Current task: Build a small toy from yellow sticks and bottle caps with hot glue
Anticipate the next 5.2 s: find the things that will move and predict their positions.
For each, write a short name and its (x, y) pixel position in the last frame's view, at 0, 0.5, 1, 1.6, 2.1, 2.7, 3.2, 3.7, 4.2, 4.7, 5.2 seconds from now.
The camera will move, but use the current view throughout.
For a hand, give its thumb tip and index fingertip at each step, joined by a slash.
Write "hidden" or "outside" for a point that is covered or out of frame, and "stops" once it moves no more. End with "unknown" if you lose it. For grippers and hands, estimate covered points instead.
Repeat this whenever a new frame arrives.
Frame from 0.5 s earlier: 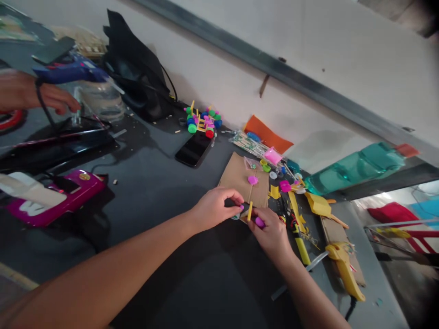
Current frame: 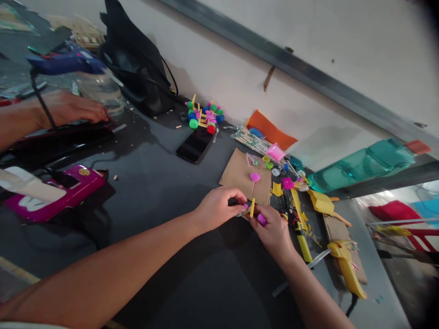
yellow stick toy frame with bottle-cap wheels: (252, 209) (252, 210) (252, 210) (252, 211) (252, 210) (252, 211) (252, 210) (251, 210) (250, 210) (249, 205) (256, 200)
left hand: (247, 208)/(247, 204) (248, 208)/(248, 205) (249, 210)/(248, 207) (249, 211)/(250, 208) (244, 212)/(248, 205) (248, 210)/(246, 210) (243, 209)/(243, 204) (246, 213)/(245, 207) (241, 217)/(244, 206) (244, 202)/(243, 201) (246, 210)/(257, 201)
right hand: (252, 216)/(249, 214) (252, 216)/(248, 214) (251, 215)/(249, 215) (250, 214)/(249, 217) (250, 215)/(248, 216) (251, 215)/(248, 216) (248, 215)/(248, 216) (249, 215)/(248, 216) (247, 217)/(250, 209) (250, 211)/(250, 211) (257, 208)/(257, 209)

